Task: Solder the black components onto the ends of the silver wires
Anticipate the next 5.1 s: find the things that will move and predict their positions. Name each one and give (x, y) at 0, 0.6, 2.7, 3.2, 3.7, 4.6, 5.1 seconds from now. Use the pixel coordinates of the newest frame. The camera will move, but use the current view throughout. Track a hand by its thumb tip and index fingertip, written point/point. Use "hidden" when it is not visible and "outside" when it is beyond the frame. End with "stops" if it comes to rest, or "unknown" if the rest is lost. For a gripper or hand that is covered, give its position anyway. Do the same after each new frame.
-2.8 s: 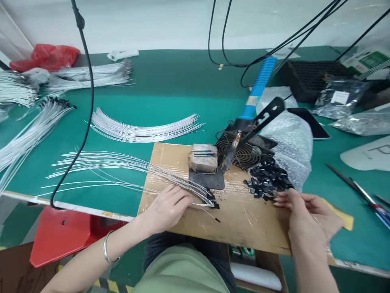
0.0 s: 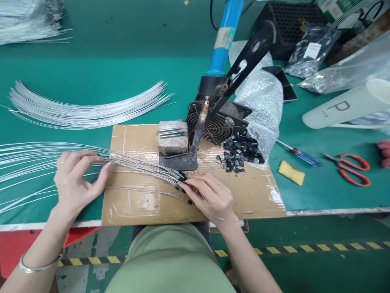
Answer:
thin solder wire: hidden (211, 218) hidden hidden hidden (221, 192) (218, 197)
silver wire pair: hidden hidden hidden hidden (103, 158) (115, 153) (115, 160)
left hand: (108, 166)/(106, 163) (151, 173)/(155, 166) unknown
right hand: (183, 184)/(182, 185) (190, 192)/(186, 194) (297, 167)/(240, 168) unknown

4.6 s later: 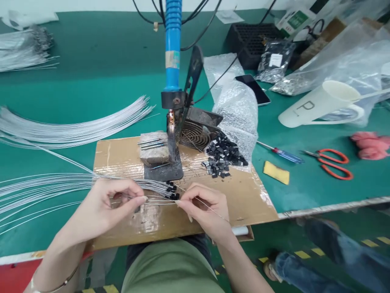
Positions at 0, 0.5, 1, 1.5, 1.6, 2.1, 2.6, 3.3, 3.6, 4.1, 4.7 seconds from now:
thin solder wire: (204, 203) (201, 209) (212, 208) (205, 207) (204, 206) (204, 190) (202, 195) (198, 195) (199, 195) stops
silver wire pair: (91, 172) (95, 178) (108, 171) (103, 174) (105, 174) (109, 173) (109, 172) (108, 171) (108, 175) stops
left hand: (147, 198)/(142, 207) (168, 204)/(173, 206) (173, 195)/(170, 207) (173, 196)/(173, 207) (173, 195)/(173, 206) (170, 189)/(171, 194) (171, 188)/(171, 195) (170, 186)/(170, 193) (170, 187)/(169, 195) (170, 188)/(170, 197) (168, 186)/(169, 194)
right hand: (177, 201)/(184, 210) (176, 199)/(180, 212) (186, 192)/(183, 205) (180, 199)/(182, 207) (180, 197)/(181, 207) (191, 183)/(182, 186) (179, 189)/(178, 191) (178, 188)/(175, 186) (177, 187)/(175, 186) (179, 186)/(177, 191) (180, 185)/(176, 187)

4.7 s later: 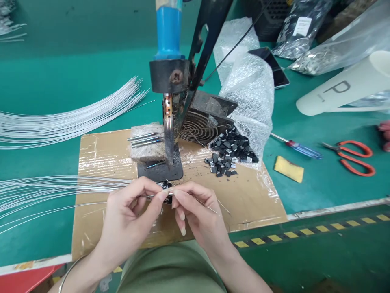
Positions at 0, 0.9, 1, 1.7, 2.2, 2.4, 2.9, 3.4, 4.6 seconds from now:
right hand: (176, 194)/(172, 196) (176, 189)/(171, 193) (176, 189)/(171, 195) (177, 188)/(171, 192) (172, 190)/(168, 189) (172, 190)/(168, 190) (175, 192)/(174, 197) stops

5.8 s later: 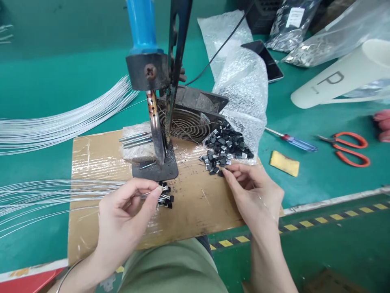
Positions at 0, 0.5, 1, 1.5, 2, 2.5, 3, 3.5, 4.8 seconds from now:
thin solder wire: hidden hidden hidden hidden hidden (191, 188) (198, 202) (198, 197) (200, 199)
silver wire pair: (79, 190) (76, 191) (77, 191) (78, 187) (79, 185) (78, 185) (75, 184) (74, 180) (70, 180)
small black component: hidden (205, 178) (177, 189) (167, 189) (167, 188) (163, 183) (164, 177) (163, 171) (163, 170)
left hand: (156, 190)/(158, 191) (156, 191)/(158, 193) (159, 192)/(160, 195) (161, 193)/(164, 197) (162, 191)/(165, 195) (160, 185)/(160, 190) (158, 180)/(157, 184) (157, 173)/(157, 176) (156, 172)/(157, 174)

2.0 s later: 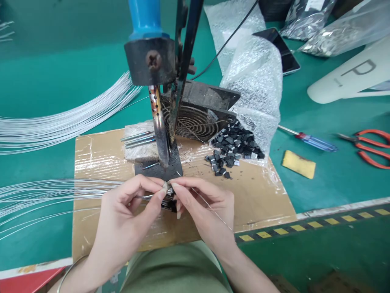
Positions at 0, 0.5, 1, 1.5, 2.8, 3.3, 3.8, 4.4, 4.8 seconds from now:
thin solder wire: hidden (196, 191) (205, 208) (204, 202) (208, 205) (208, 206) (209, 209) stops
silver wire pair: (79, 189) (78, 188) (75, 187) (74, 183) (69, 183) (68, 181) (68, 181) stops
small black component: (171, 190) (167, 185) (168, 179) (167, 173) stops
left hand: (165, 194)/(169, 199) (164, 187)/(164, 193) (161, 182)/(161, 186) (161, 174)/(160, 178) stops
right hand: (174, 186)/(169, 186) (198, 188)/(193, 191) (183, 191)/(189, 203) (182, 183)/(189, 197) (183, 183)/(189, 196) (182, 183)/(188, 195) (180, 183)/(188, 196) stops

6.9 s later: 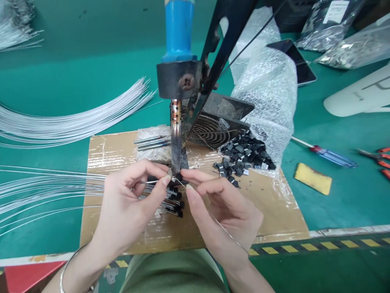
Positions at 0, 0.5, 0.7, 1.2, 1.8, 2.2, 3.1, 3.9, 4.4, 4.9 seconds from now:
thin solder wire: (214, 218) (213, 221) (213, 221) (212, 222) (213, 224) (213, 224) (222, 217) (284, 195) hidden hidden
silver wire pair: (84, 173) (84, 174) (84, 174) (83, 174) (83, 173) (83, 173) (81, 177) (77, 198) (77, 198) hidden
small black component: (178, 177) (177, 178) (178, 178) (178, 178) (178, 179) (178, 179) (173, 189) (180, 207) stops
silver wire: hidden hidden hidden hidden hidden hidden hidden hidden (72, 110) (89, 246)
left hand: (169, 178)/(171, 182) (183, 169)/(175, 165) (175, 177)/(172, 179) (170, 180)/(171, 185) (169, 182)/(172, 186) (169, 180)/(172, 185) (164, 183)/(165, 189) (106, 124)/(105, 124) (82, 109)/(83, 113) (99, 241)/(89, 263)
right hand: (186, 192)/(191, 201) (186, 192)/(189, 200) (186, 191)/(189, 200) (185, 192)/(188, 201) (184, 193)/(186, 198) (183, 193)/(185, 197) (200, 186)/(202, 191) (304, 179)/(263, 181) (290, 176)/(261, 184) (252, 205)/(232, 214)

